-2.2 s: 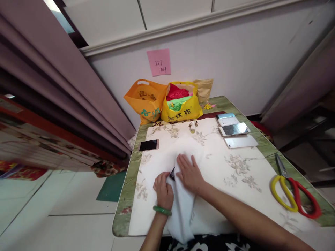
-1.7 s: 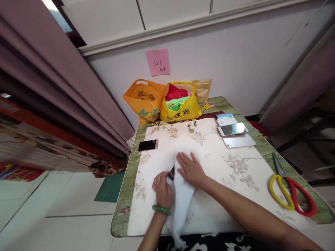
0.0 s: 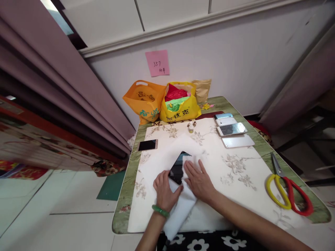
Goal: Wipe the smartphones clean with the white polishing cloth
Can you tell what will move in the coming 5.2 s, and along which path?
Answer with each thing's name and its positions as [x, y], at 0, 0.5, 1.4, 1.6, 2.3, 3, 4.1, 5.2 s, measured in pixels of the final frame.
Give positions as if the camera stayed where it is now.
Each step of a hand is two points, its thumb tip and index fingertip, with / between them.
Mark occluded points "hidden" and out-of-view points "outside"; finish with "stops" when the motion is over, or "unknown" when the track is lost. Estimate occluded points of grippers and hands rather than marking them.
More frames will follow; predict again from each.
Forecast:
white polishing cloth: [185, 193] [180, 189] [182, 189] [183, 191] [183, 193] [184, 193] [189, 186] [191, 173]
smartphone with black screen and white back: [179, 167] [170, 174] [175, 170] [178, 167] [177, 169] [178, 168] [183, 164] [188, 158]
left hand: [178, 185]/[170, 172] [171, 186]/[168, 173] [173, 184]/[168, 172] [178, 183]/[168, 173] [180, 184]/[168, 173] [179, 184]/[169, 173] [184, 176]/[176, 165] [170, 148]/[167, 144]
right hand: [186, 180]/[183, 165] [173, 178]/[169, 164] [177, 169]/[175, 157] [188, 170]/[185, 157] [184, 175]/[183, 160] [185, 175]/[185, 159] [197, 173]/[194, 160] [215, 156]/[205, 146]

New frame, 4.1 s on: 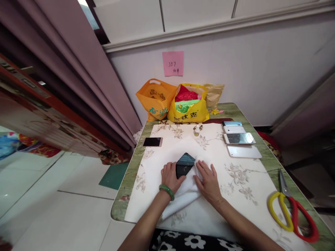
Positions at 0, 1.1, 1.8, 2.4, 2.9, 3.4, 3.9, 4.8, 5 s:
white polishing cloth: [187, 187] [191, 175] [202, 182] [191, 179] [198, 181] [199, 180] [190, 185] [191, 186] [190, 188]
smartphone with black screen and white back: [185, 165] [191, 159] [191, 159] [191, 159] [188, 161] [187, 160] [177, 169] [187, 162] [187, 161]
left hand: [183, 176]/[178, 165] [173, 147]/[171, 143] [181, 181]/[179, 174] [153, 169]/[152, 171] [189, 174]/[181, 158] [187, 175]/[181, 163] [177, 177]/[170, 159] [182, 174]/[176, 161] [183, 175]/[176, 161]
right hand: [197, 176]/[196, 163] [218, 162]/[209, 150] [248, 190]/[237, 185] [215, 205]/[215, 206] [220, 174]/[219, 169] [231, 154]/[235, 161] [187, 153]/[184, 150] [186, 156]/[192, 143] [185, 169]/[190, 153]

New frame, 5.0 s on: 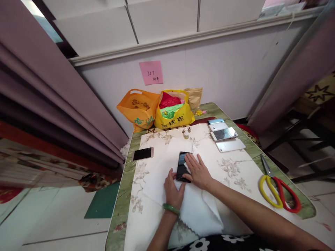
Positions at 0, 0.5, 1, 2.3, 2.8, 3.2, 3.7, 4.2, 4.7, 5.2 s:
white polishing cloth: [192, 195] [192, 192] [191, 190] [190, 190] [190, 194] [189, 191] [190, 195] [189, 193] [189, 193] [198, 187]
left hand: [182, 182]/[172, 169] [178, 181]/[172, 169] [179, 181]/[171, 169] [179, 181]/[176, 176] [180, 182]/[177, 175] [180, 181]/[177, 176] [180, 182]/[178, 176] [181, 181]/[178, 176] [181, 182]/[178, 177] [190, 182]/[179, 169]
right hand: [183, 176]/[185, 158] [183, 166]/[181, 164] [177, 160]/[178, 159] [182, 153]/[182, 151] [178, 174]/[180, 175] [179, 152]/[180, 153] [180, 174]/[181, 174] [184, 159]/[185, 159] [181, 155]/[182, 155] [215, 156]/[215, 158]

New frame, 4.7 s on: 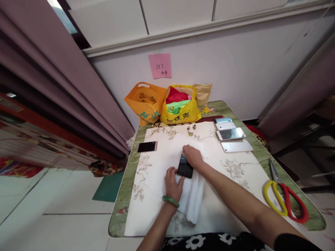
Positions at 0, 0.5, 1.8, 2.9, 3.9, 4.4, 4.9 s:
white polishing cloth: [188, 188] [198, 183] [195, 184] [188, 184] [189, 189] [188, 187] [188, 183]
smartphone with black screen and white back: [185, 165] [187, 162] [185, 162] [180, 169] [179, 163] [178, 171] [179, 163]
left hand: [181, 177]/[179, 172] [190, 178]/[181, 164] [187, 179]/[175, 164] [182, 180]/[176, 170] stops
right hand: [183, 151]/[184, 151] [218, 155]/[218, 157] [216, 150]/[218, 152] [183, 160]/[180, 151] [183, 174]/[177, 163] [177, 166]/[176, 154] [187, 160]/[186, 149]

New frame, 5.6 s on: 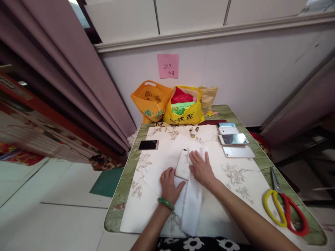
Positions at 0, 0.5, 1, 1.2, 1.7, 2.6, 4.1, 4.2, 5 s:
white polishing cloth: [189, 185] [185, 184] [198, 181] [198, 180] [184, 187] [187, 184] [190, 186] stops
left hand: [182, 181]/[176, 171] [153, 175]/[148, 172] [191, 178]/[196, 166] [189, 186]/[195, 171] [170, 177]/[172, 179] [173, 177]/[172, 165] [176, 177]/[178, 166] [176, 176]/[179, 167] [175, 178]/[175, 165]
right hand: [192, 166]/[188, 155] [213, 173]/[207, 167] unknown

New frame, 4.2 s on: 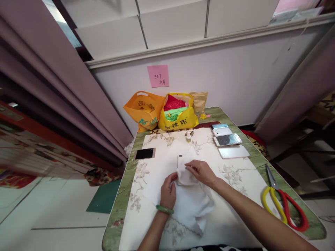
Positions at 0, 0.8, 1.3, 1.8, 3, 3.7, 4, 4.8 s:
white polishing cloth: [188, 193] [187, 195] [187, 195] [190, 195] [193, 191] [190, 204] [192, 200] [193, 198]
left hand: [174, 184]/[177, 174] [174, 185]/[173, 172] [174, 186]/[173, 172] [173, 185]/[173, 172] [183, 179]/[181, 167] [184, 184]/[184, 174] [183, 184]/[183, 173] [183, 182]/[182, 172]
right hand: [187, 168]/[183, 167] [184, 176]/[178, 167] [177, 168]/[179, 155] [186, 172]/[187, 158] [210, 165]/[207, 159] [186, 180]/[180, 170] [188, 170]/[181, 162] [191, 158]/[185, 157]

